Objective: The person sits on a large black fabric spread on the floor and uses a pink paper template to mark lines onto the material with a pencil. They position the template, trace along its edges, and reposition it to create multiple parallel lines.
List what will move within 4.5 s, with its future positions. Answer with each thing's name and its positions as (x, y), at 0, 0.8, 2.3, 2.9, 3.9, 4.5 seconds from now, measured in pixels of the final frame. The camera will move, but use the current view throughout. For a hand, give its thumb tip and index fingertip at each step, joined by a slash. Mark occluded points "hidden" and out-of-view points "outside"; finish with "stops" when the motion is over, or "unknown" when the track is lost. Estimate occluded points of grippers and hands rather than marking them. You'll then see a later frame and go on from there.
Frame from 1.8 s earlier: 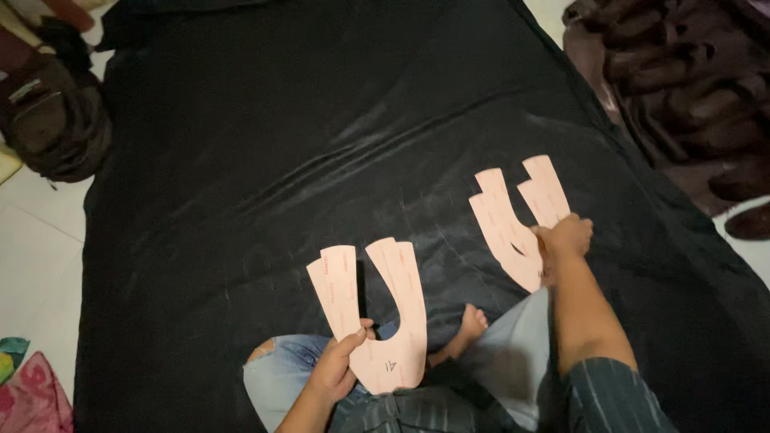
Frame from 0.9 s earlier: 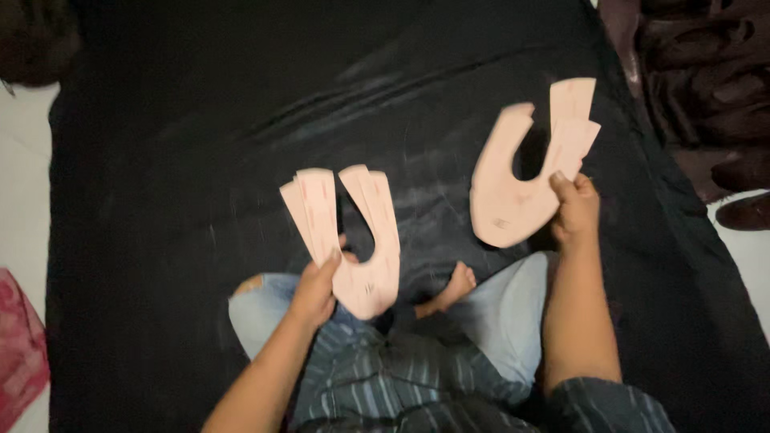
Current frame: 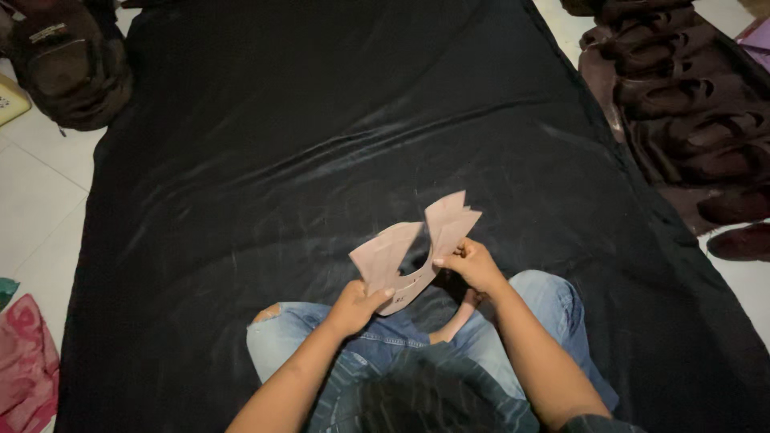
pink U-shaped shoe patterns marked 38: (411, 279) (418, 268) (396, 254) (398, 273) (404, 265) (391, 274)
pink U-shaped shoe patterns: (409, 279) (416, 268) (396, 254) (398, 273) (404, 265) (391, 274)
left hand: (391, 291)/(395, 277) (401, 296)/(405, 268) (381, 282)/(382, 261) (378, 293)/(381, 275) (382, 277)/(390, 270) (381, 277)/(384, 257)
right hand: (435, 258)/(435, 245) (434, 267)/(463, 215) (438, 256)/(461, 210) (421, 278)/(426, 243) (421, 263)/(415, 253) (416, 277)/(413, 270)

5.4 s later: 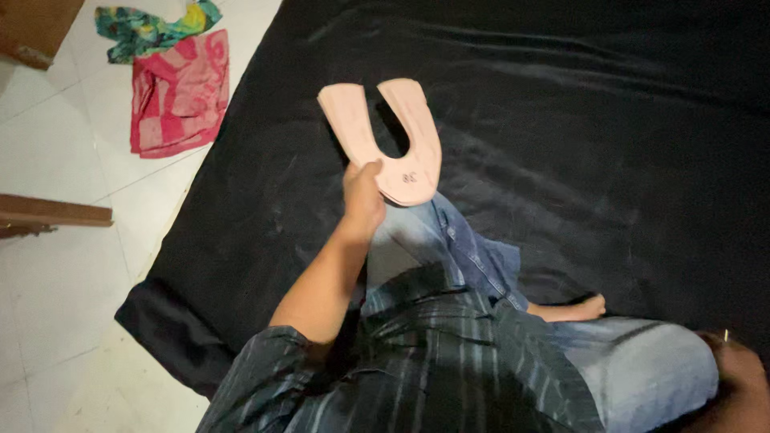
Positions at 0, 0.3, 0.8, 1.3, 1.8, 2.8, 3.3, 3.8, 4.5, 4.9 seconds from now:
pink U-shaped shoe patterns marked 38: (399, 166) (318, 176) (411, 165) (628, 298) outside outside outside stops
pink U-shaped shoe patterns: (399, 168) (318, 176) (408, 164) (595, 277) outside hidden hidden outside stops
thin gold marking pen: (725, 336) (726, 339) hidden hidden hidden (629, 241) (573, 248) (549, 249) (551, 246) (558, 248)
left hand: (380, 160)/(379, 145) (301, 176)/(297, 168) (384, 168)/(389, 145) (536, 238)/(542, 226) (456, 227)/(452, 204) (466, 187)/(462, 169) (457, 211)/(449, 157) (446, 218)/(440, 165) stops
right hand: (690, 328)/(693, 338) (694, 322)/(698, 335) (716, 316)/(714, 298) (659, 317)/(659, 308) outside (610, 236)/(609, 235) (547, 272)/(590, 225) (541, 275)/(582, 235) (552, 273)/(585, 235) (557, 277)/(590, 235)

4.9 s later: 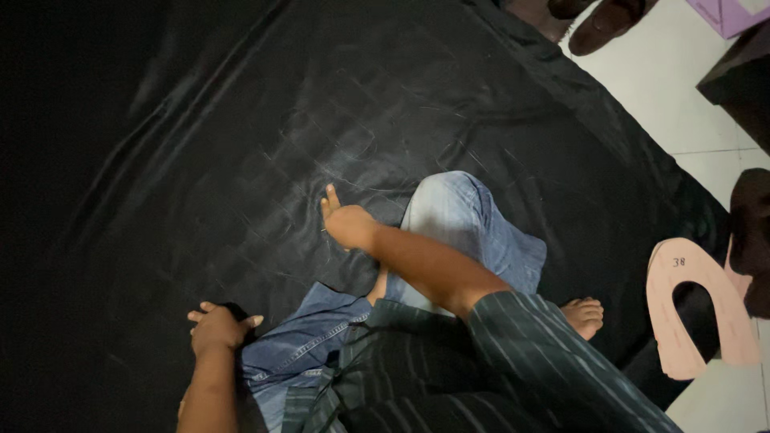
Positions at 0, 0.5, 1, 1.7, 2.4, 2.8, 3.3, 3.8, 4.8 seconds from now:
pink rectangular slotted template: (736, 271) (736, 271) (736, 271) (736, 271) (736, 271) (736, 271) (736, 271) (737, 287) (766, 258)
thin gold marking pen: (325, 230) (324, 226) (326, 223) (327, 217) (359, 254) (470, 163) (610, 239) (734, 306) hidden
left hand: (263, 319)/(197, 306) (191, 325)/(173, 317) (186, 382)/(146, 383) (197, 381)/(152, 388) (198, 380)/(142, 387) (265, 315)/(228, 304) (296, 280)/(265, 274) (265, 285)/(231, 295) (280, 278)/(263, 273)
right hand: (352, 240)/(322, 197) (345, 245)/(317, 194) (348, 244)/(320, 192) (344, 242)/(321, 201) (362, 259)/(358, 245) (469, 170)/(469, 164) (724, 282)/(746, 293) (721, 294)/(736, 299) outside

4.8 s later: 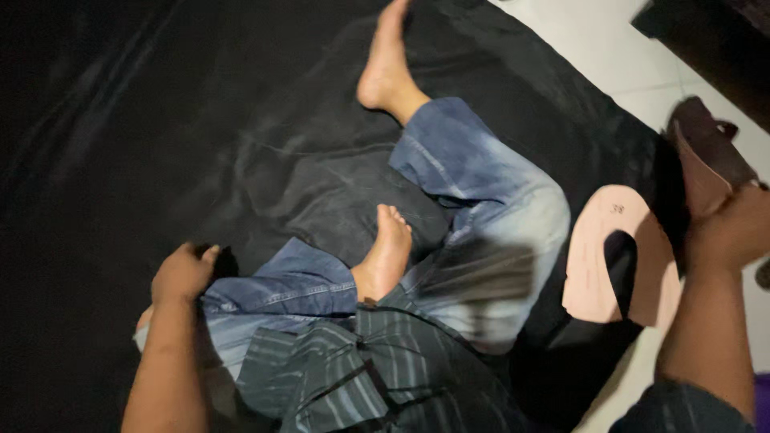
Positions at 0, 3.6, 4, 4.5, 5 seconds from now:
pink rectangular slotted template: (704, 180) outside (317, 11) (301, 24) (298, 27)
thin gold marking pen: hidden hidden outside (377, 22) (371, 29)
right hand: (720, 199)/(722, 201) outside (372, 2)/(379, 11) (363, 31)/(375, 40) (358, 35)/(370, 46)

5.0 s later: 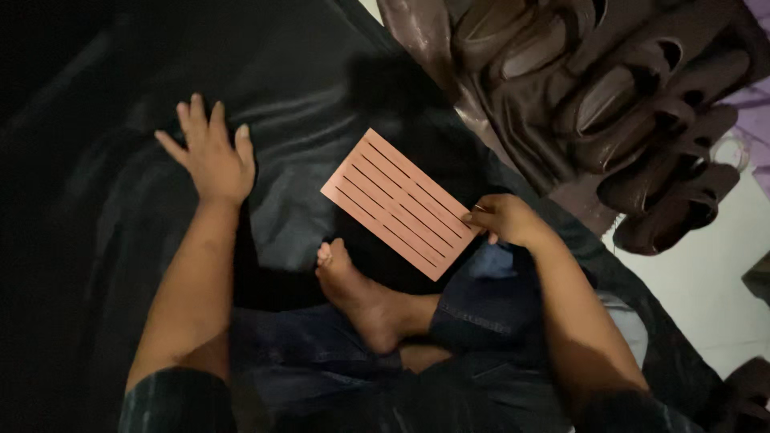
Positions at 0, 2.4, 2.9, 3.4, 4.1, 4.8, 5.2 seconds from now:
pink rectangular slotted template: (402, 204) (383, 208) (379, 205) (375, 200) (472, 110) (381, 163) (332, 152)
thin gold marking pen: (481, 209) (468, 209) (461, 204) (452, 195) (460, 180) (469, 162) (440, 177)
right hand: (466, 217)/(475, 224) (449, 200)/(465, 208) (443, 196)/(459, 207) (436, 191)/(452, 202) (523, 137)/(524, 143) (446, 171)/(444, 170) (426, 183)/(426, 174)

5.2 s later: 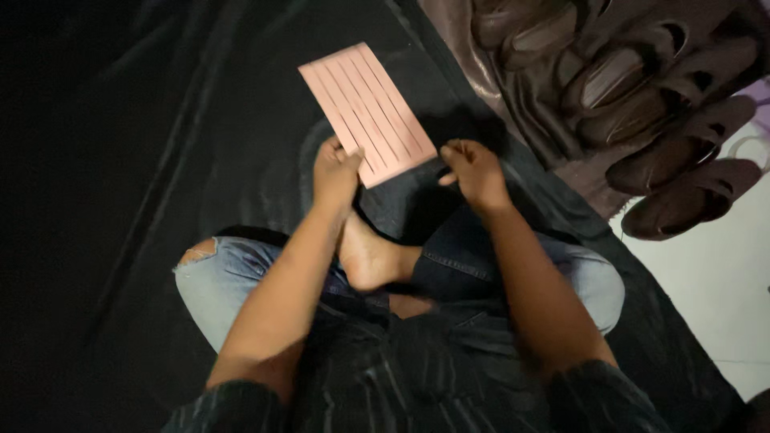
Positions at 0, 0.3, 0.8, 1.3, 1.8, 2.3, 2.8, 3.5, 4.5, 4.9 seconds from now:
pink rectangular slotted template: (367, 114) (354, 75) (367, 78) (375, 88) (375, 86) (377, 88) (380, 90) (380, 83) (384, 90) (384, 90)
thin gold marking pen: (458, 148) (462, 140) (462, 140) (461, 142) (454, 139) (453, 131) (453, 131) (453, 130) (459, 128) (479, 119)
left hand: (363, 146)/(356, 134) (355, 112)/(351, 109) (369, 117)/(335, 92) (375, 124)/(336, 92) (376, 127)/(339, 95) (377, 126)/(340, 94) (376, 129)/(343, 90) (390, 147)/(365, 106) stops
right hand: (445, 150)/(447, 146) (449, 147)/(456, 143) (446, 148)/(452, 143) (447, 149)/(452, 142) (444, 143)/(453, 122) (446, 129)/(453, 112) (442, 132)/(450, 107) (442, 135)/(453, 113) (450, 133)/(457, 117) (475, 119)/(480, 109)

